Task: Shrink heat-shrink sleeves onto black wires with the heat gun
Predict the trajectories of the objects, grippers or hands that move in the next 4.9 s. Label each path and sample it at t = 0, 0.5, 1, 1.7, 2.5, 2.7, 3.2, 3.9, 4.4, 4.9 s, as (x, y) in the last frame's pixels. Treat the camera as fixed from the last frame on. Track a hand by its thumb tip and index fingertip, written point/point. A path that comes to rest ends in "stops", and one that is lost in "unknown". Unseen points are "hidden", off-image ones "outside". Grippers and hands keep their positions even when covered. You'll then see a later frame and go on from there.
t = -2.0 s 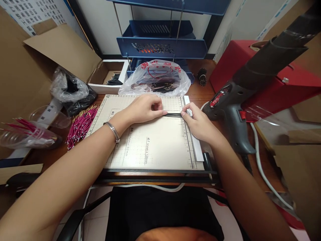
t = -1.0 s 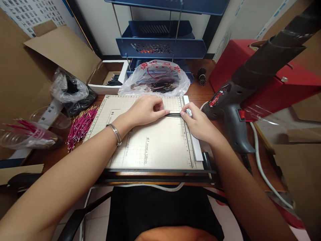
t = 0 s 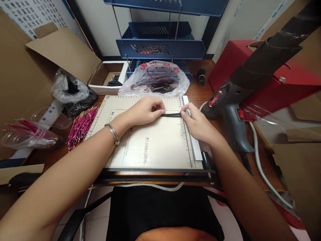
left hand: (165, 111)/(162, 114) (157, 114)/(161, 111) (155, 114)/(161, 111) (155, 117)/(161, 111) (160, 115)/(161, 112) (161, 114)/(162, 112) (162, 114)/(162, 112) (165, 115)/(162, 112) (168, 114)/(166, 112) (169, 116)/(166, 114)

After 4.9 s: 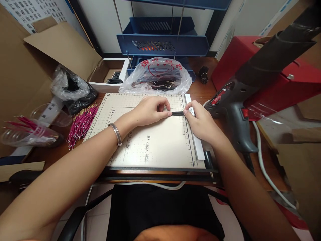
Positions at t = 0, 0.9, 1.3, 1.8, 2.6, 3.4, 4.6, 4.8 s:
bunch of black sleeved wires: (176, 113) (176, 112) (176, 114) (180, 113) (186, 113) (181, 113) (173, 120) (173, 120)
left hand: (171, 114)/(168, 112) (171, 114)/(169, 112) (171, 114)/(169, 113) (182, 125)/(180, 108) (193, 136)/(184, 112) (176, 110)/(176, 111) (171, 113)/(172, 116) (170, 112)/(172, 114)
right hand: (185, 110)/(186, 112) (185, 110)/(186, 112) (185, 110)/(185, 112) (185, 110)/(185, 112) (188, 108)/(191, 101) (188, 107)/(192, 99) (187, 108)/(189, 99) (181, 111)/(186, 99)

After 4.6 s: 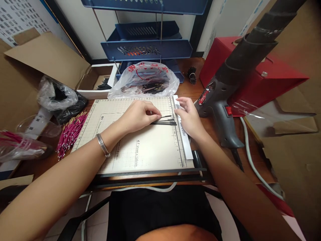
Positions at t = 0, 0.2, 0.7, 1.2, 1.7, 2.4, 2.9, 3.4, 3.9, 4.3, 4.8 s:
black sleeved wire: (165, 116) (163, 115) (162, 113) (155, 104) (161, 109) (162, 112) (163, 113) (161, 108) (162, 107) (161, 111) (161, 110)
left hand: (160, 116)/(162, 119) (159, 115)/(161, 117) (158, 113)/(158, 115) (159, 106)/(159, 103) (160, 109)/(163, 110) (161, 111)/(164, 113) (162, 114)/(164, 115) (161, 111)/(162, 109) (159, 111)/(159, 111) (156, 113)/(156, 113) (153, 108)/(154, 109)
right hand: (175, 110)/(177, 101) (169, 113)/(174, 102) (168, 115)/(169, 109) (164, 104)/(165, 104) (164, 110)/(164, 111) (164, 112)/(167, 116) (164, 114)/(166, 117) (168, 110)/(168, 115) (171, 109)/(172, 111) (169, 114)/(170, 115) (170, 111)/(169, 110)

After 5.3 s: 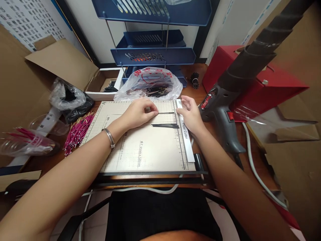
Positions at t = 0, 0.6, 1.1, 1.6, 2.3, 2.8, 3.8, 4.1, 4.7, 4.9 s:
black sleeved wire: (165, 113) (168, 112) (170, 111) (170, 109) (169, 105) stops
left hand: (157, 113)/(157, 114) (163, 112)/(163, 113) (165, 111)/(165, 112) (165, 110)/(165, 111) (165, 105)/(164, 107) (165, 104)/(164, 106) (167, 108)/(165, 112) (169, 123)/(169, 126) stops
right hand: (176, 110)/(179, 98) (173, 111)/(177, 97) (172, 111)/(177, 97) (174, 110)/(178, 99) (173, 104)/(175, 96) (173, 104)/(175, 95) (177, 102)/(176, 96) stops

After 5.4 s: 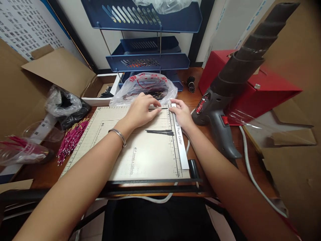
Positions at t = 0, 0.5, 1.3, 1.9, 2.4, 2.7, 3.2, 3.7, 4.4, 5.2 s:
black sleeved wire: hidden hidden hidden hidden hidden (164, 121) (164, 115) (163, 114) (161, 113) (159, 110)
left hand: (161, 109)/(159, 111) (160, 108)/(159, 110) (160, 107)/(159, 110) (161, 108)/(160, 110) (164, 128)/(165, 132) (161, 120)/(161, 124) (159, 115)/(159, 117) (160, 113)/(159, 115) (158, 112)/(157, 115) (160, 111)/(160, 113)
right hand: (169, 108)/(170, 101) (167, 108)/(169, 101) (168, 108)/(170, 100) (170, 106)/(170, 101) (171, 106)/(171, 101) (170, 107)/(172, 101) (168, 112)/(171, 101) (165, 112)/(171, 100) (165, 114)/(165, 112) (162, 109)/(164, 111)

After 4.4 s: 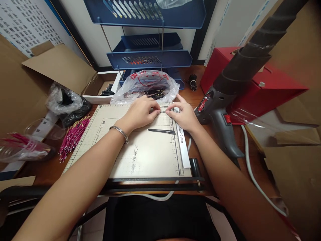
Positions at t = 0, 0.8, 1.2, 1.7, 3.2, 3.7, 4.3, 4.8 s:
left hand: (159, 111)/(158, 113) (161, 110)/(162, 111) (160, 110)/(160, 110) (159, 107)/(159, 106) (159, 111)/(163, 112) (158, 110)/(164, 113) (163, 111)/(163, 113) (163, 110)/(161, 112)
right hand: (166, 113)/(166, 111) (163, 108)/(166, 110) (163, 109)/(165, 110) (165, 108)/(166, 109) (170, 109)/(172, 97) stops

